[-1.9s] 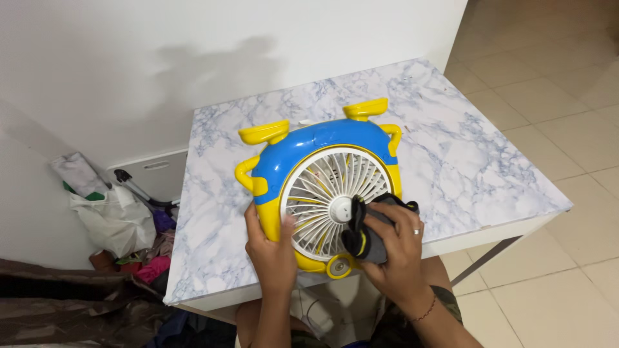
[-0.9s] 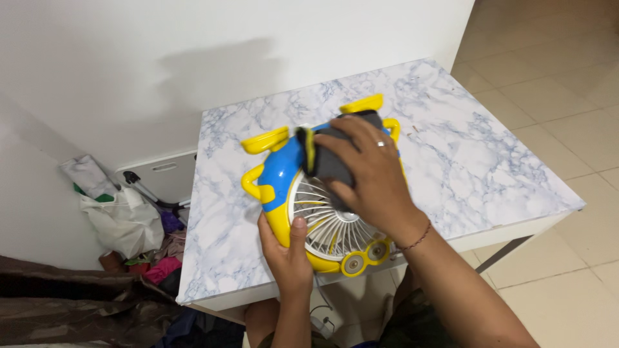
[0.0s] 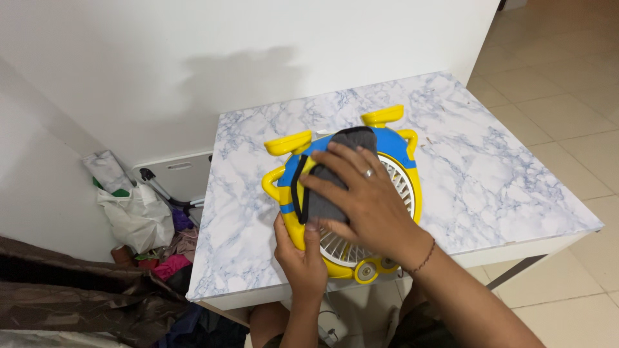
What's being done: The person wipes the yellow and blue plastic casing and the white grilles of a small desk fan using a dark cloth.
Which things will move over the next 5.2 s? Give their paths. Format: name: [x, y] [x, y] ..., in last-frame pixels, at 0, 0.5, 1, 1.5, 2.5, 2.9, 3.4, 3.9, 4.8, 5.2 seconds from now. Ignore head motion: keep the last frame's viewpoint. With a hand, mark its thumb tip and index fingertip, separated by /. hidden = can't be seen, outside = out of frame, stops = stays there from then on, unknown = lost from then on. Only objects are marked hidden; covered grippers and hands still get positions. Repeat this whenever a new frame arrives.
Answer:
yellow and blue desk fan: [348, 201] [336, 195] [344, 197] [349, 201] [347, 199] [343, 195] [340, 197] [359, 208] [341, 211] [346, 214]
dark gray cloth with yellow trim: [330, 179] [388, 183] [409, 228] [375, 159] [390, 178] [397, 219] [404, 211] [401, 194] [400, 233] [381, 200]
left hand: [311, 223]/[296, 204] [296, 219]/[283, 204] [299, 216]/[289, 202] [309, 226]/[294, 207] [306, 220]/[292, 203] [304, 215]/[289, 202] [290, 195]/[295, 190] [307, 174]/[280, 155] [351, 247]/[343, 224] [372, 228]/[339, 181]
right hand: [322, 225]/[305, 179] [377, 200]/[379, 162] [402, 240]/[419, 207] [362, 177]/[374, 141] [381, 190]/[389, 160] [388, 232]/[397, 206] [397, 216]/[400, 187] [387, 193]/[393, 166] [393, 237]/[392, 208] [374, 222]/[374, 179]

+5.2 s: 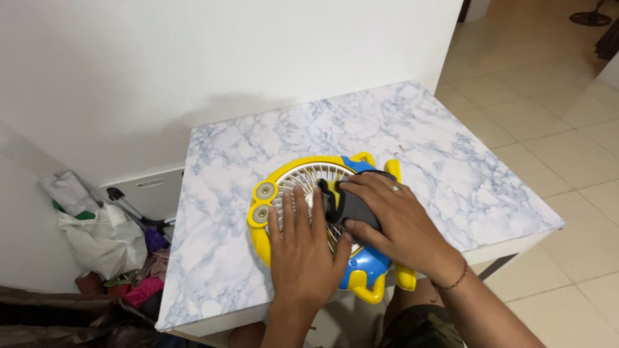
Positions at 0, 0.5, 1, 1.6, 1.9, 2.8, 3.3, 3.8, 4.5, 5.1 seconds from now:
dark gray cloth with yellow trim: [353, 204] [345, 191] [353, 181] [358, 203] [354, 175] [356, 176] [359, 215] [357, 203] [367, 165] [358, 229]
left hand: [347, 232]/[313, 188] [342, 225]/[309, 187] [335, 226]/[318, 189] [330, 229]/[317, 191] [330, 225]/[319, 189] [330, 229]/[321, 192] [329, 231]/[323, 194] [330, 229]/[320, 193] [332, 228]/[323, 192] [319, 227]/[313, 191]
right hand: [348, 225]/[346, 184] [346, 211]/[336, 174] [352, 190]/[353, 161] [359, 216]/[360, 190] [353, 184]/[361, 168] [355, 187]/[367, 172] [361, 232]/[366, 206] [358, 218]/[365, 195] [367, 175]/[376, 159] [355, 249]/[355, 215]

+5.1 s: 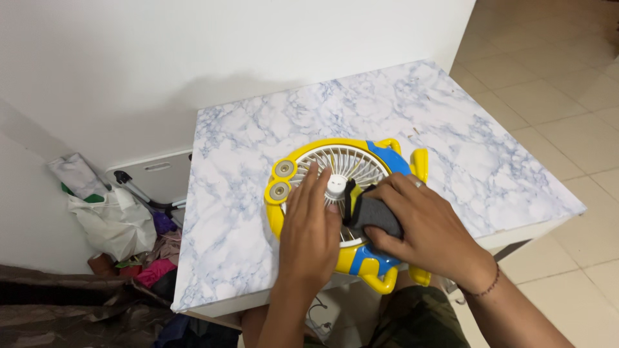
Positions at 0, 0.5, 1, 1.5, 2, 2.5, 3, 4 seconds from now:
dark gray cloth with yellow trim: [373, 214] [369, 161] [296, 167] [366, 174] [383, 185] [355, 141] [371, 160] [364, 153]
left hand: [332, 211]/[327, 173] [314, 213]/[282, 182] [319, 230]/[293, 203] [293, 227]/[291, 204] [354, 217]/[332, 178] [361, 223]/[348, 186] [357, 213]/[345, 178] [355, 211]/[345, 179]
right hand: [369, 235]/[371, 200] [364, 169]/[369, 149] [293, 178]/[294, 163] [364, 186]/[361, 157] [384, 201]/[371, 161] [355, 153]/[347, 126] [368, 182]/[364, 157] [363, 170]/[361, 142]

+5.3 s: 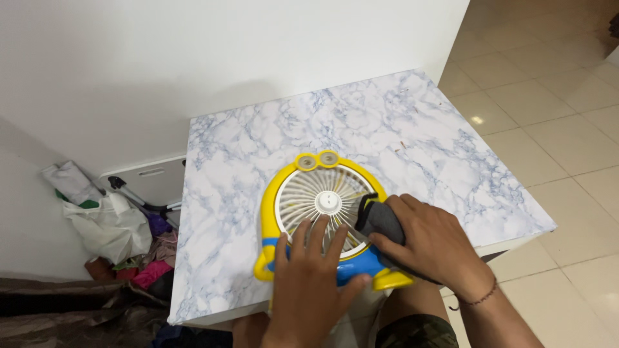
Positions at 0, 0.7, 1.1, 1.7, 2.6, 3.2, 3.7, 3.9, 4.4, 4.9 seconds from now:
yellow and blue desk fan: [327, 218] [315, 220] [318, 217] [320, 219] [315, 213] [316, 216] [314, 214] [314, 213] [319, 218] [322, 220]
dark gray cloth with yellow trim: [383, 224] [366, 242] [378, 185] [377, 203] [377, 204] [367, 235] [373, 188] [364, 224] [364, 234] [333, 245]
left hand: [364, 276]/[343, 229] [354, 266]/[321, 215] [367, 268]/[342, 217] [370, 275]/[347, 225] [367, 267]/[341, 216] [364, 272]/[338, 222] [364, 265]/[318, 210] [363, 268]/[313, 209] [307, 274]/[298, 248] [302, 283]/[297, 245]
right hand: [374, 238]/[385, 209] [361, 257]/[359, 228] [371, 196]/[379, 171] [375, 212]/[380, 187] [371, 213]/[372, 184] [363, 261]/[355, 226] [367, 200]/[371, 174] [364, 249]/[356, 214] [364, 265]/[350, 228] [314, 282]/[312, 246]

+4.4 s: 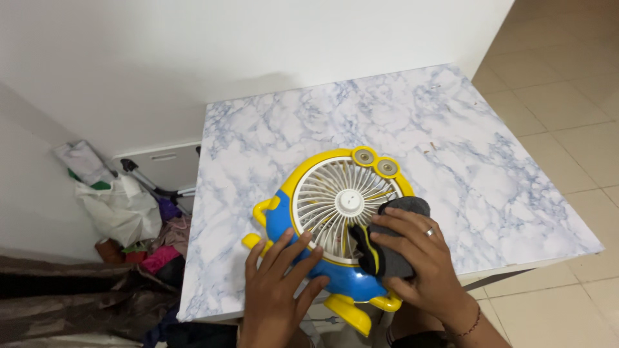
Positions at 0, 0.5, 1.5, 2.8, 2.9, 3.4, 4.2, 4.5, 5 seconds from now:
yellow and blue desk fan: [340, 220] [344, 223] [339, 228] [351, 251] [353, 247] [357, 235] [371, 236] [374, 238] [384, 239]
dark gray cloth with yellow trim: [390, 242] [357, 252] [409, 267] [438, 218] [433, 216] [414, 189] [428, 194] [436, 258] [407, 187]
left hand: [324, 279]/[317, 251] [318, 289]/[316, 248] [337, 262]/[329, 238] [291, 248]/[303, 238] [288, 241]/[305, 229] [289, 187]/[304, 189] [408, 234]/[390, 199] [397, 231]/[384, 200] [402, 242]/[402, 221]
right hand: [387, 275]/[376, 234] [333, 290]/[333, 251] [416, 311]/[418, 251] [433, 218]/[429, 184] [428, 224]/[426, 185] [406, 197]/[408, 177] [426, 198]/[426, 184] [437, 270]/[436, 239] [409, 200]/[405, 168]

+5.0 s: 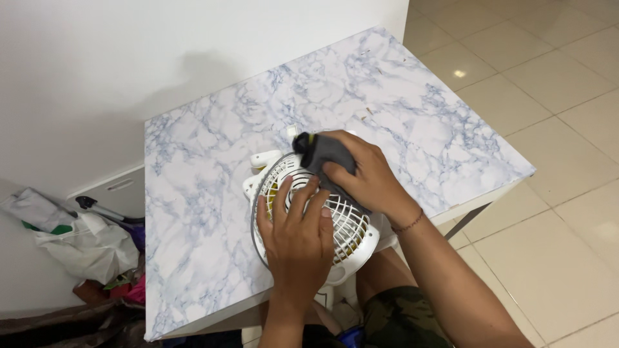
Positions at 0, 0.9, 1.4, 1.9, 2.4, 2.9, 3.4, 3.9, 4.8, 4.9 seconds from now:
dark gray cloth with yellow trim: [326, 157] [334, 167] [362, 166] [361, 239] [355, 248] [365, 166] [379, 185] [384, 189] [389, 219] [390, 224]
left hand: [328, 210]/[327, 190] [318, 212]/[314, 188] [315, 216]/[312, 177] [299, 221]/[303, 182] [314, 218]/[314, 188] [306, 217]/[314, 192] [305, 217]/[315, 190] [319, 219]/[320, 196] [339, 219]/[312, 210] [339, 222]/[314, 211]
right hand: [330, 168]/[320, 138] [332, 181]/[332, 152] [366, 176]/[361, 158] [359, 263]/[359, 232] [332, 264]/[348, 248] [358, 171]/[354, 155] [370, 188]/[369, 170] [383, 206]/[383, 184] [382, 230]/[386, 211] [386, 235]/[389, 219]

